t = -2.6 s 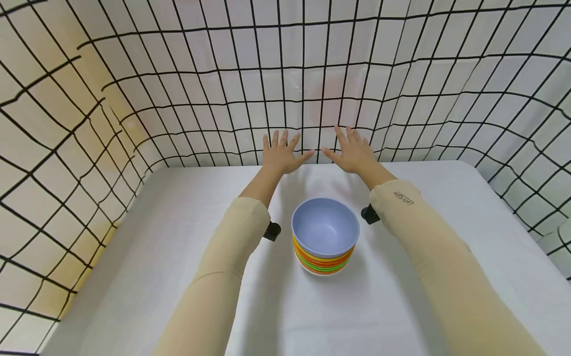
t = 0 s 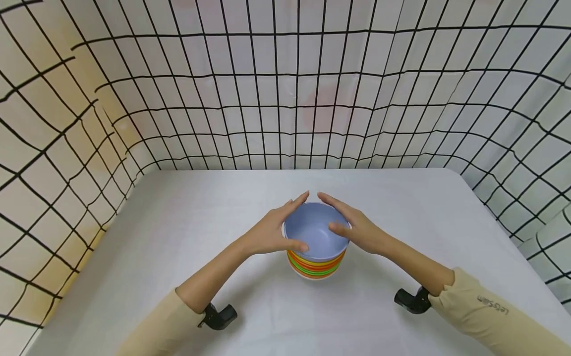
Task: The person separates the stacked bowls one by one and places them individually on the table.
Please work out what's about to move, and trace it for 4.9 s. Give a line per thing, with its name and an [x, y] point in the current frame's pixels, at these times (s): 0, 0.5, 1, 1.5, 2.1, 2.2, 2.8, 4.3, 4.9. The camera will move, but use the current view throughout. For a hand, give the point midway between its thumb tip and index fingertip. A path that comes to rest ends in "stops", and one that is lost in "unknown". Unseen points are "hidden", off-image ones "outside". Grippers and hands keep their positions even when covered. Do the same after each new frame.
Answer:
light blue bowl: [317, 232] [317, 232] [319, 232] [319, 232] [319, 232] [319, 232] [318, 230] [319, 230] [323, 218]
left hand: [314, 218] [312, 226] [312, 229] [314, 230] stops
right hand: [326, 209] [327, 225] [328, 233] [328, 232] [328, 232] [328, 232] [327, 232] [328, 230] [332, 219]

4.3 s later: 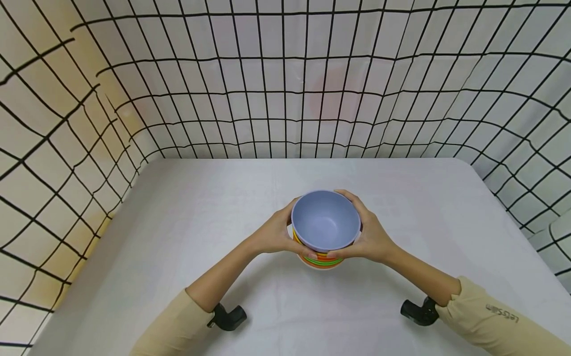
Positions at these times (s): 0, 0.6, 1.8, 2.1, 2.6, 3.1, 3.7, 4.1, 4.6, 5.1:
light blue bowl: [326, 222] [330, 209] [327, 171] [320, 165] [309, 164] [303, 167] [298, 174] [296, 176] stops
right hand: [335, 222] [340, 210] [337, 171] [330, 163] [318, 163] [311, 166] [307, 172] [308, 173] [312, 178] [324, 183]

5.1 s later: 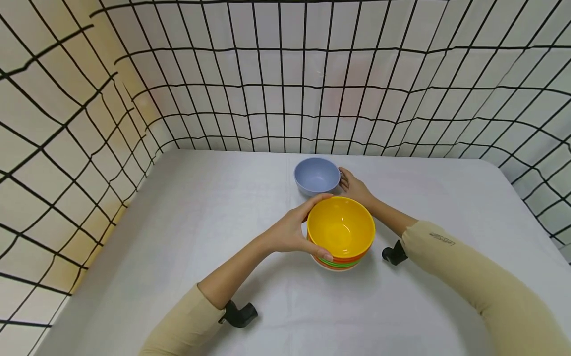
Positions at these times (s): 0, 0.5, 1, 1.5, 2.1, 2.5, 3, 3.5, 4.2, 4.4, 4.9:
right hand: [341, 181] [348, 183] [359, 184] [363, 185] [350, 217] [349, 226] [348, 227] [351, 228] [349, 226] [350, 226] [356, 226]

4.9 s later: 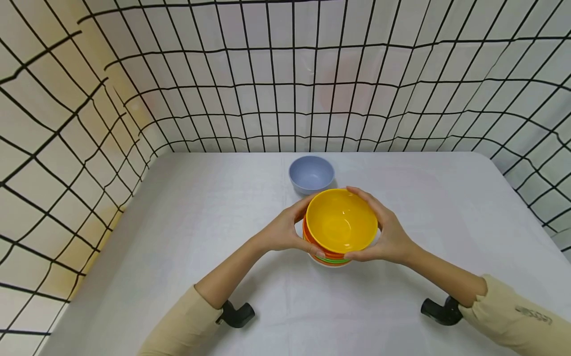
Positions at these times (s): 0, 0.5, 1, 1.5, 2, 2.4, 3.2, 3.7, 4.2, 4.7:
yellow bowl: [342, 222] [350, 214] [362, 201] [380, 178] [382, 166] [379, 163] [374, 166] [369, 173] [366, 175] [369, 178]
right hand: [350, 220] [359, 214] [371, 199] [389, 178] [389, 165] [387, 161] [383, 163] [377, 169] [376, 171] [378, 177]

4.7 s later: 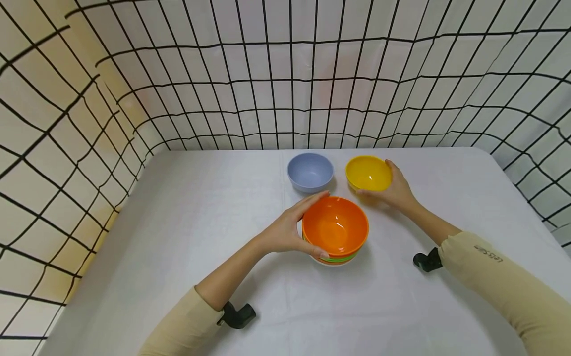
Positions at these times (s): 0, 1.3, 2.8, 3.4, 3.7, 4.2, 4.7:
dark orange bowl: [335, 226] [335, 226] [335, 226] [335, 227] [338, 222] [345, 216] [364, 205]
right hand: [378, 174] [344, 222] [341, 226] [342, 225] [345, 221] [351, 215] [370, 204]

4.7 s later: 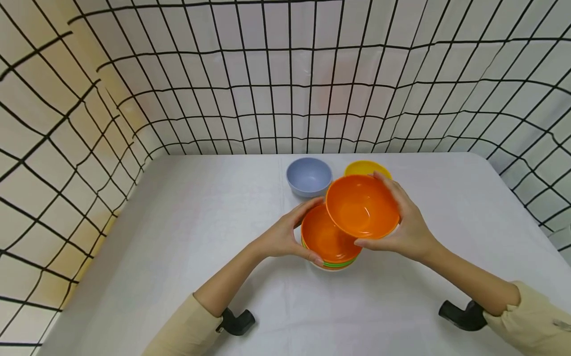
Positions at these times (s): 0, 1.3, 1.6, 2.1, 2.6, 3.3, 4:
dark orange bowl: [362, 208] [411, 187] [418, 184] [425, 179] [425, 177] [419, 181] [418, 182]
right hand: [368, 207] [415, 187] [423, 182] [432, 175] [433, 173] [427, 176] [428, 180]

